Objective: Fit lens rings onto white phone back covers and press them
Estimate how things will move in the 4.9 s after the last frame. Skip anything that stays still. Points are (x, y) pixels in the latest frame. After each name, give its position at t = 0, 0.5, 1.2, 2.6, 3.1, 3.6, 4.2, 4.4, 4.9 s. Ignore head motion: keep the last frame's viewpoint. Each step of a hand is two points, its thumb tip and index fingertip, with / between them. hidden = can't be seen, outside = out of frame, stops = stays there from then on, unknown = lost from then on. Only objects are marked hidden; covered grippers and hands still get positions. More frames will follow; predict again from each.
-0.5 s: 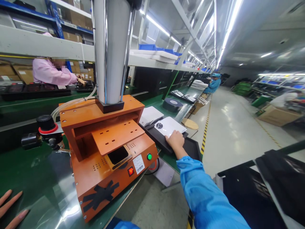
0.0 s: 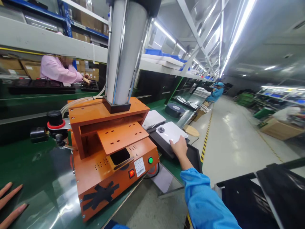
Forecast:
right hand: (171, 139)/(178, 136) outside outside unknown

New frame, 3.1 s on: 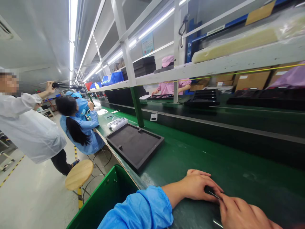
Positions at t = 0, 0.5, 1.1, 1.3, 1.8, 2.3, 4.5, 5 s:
white phone back cover: (154, 117) (154, 117) (154, 117) (154, 117) (154, 117) (154, 117) (176, 127) (198, 134)
left hand: (221, 197)/(217, 196) (221, 201)/(216, 195) (218, 196)/(215, 195) (219, 195)/(216, 195) (219, 194)/(217, 194) (217, 205)/(225, 189) (174, 132)/(174, 123) (191, 134)/(190, 127)

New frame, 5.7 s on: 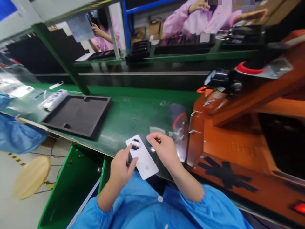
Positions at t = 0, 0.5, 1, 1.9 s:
white phone back cover: (142, 156) (134, 150) (130, 148) (135, 148)
left hand: (136, 158)/(133, 146) (145, 175)/(139, 156) stops
right hand: (148, 136)/(148, 141) (140, 137)/(140, 141) (140, 141)/(139, 144) (141, 140)/(140, 143)

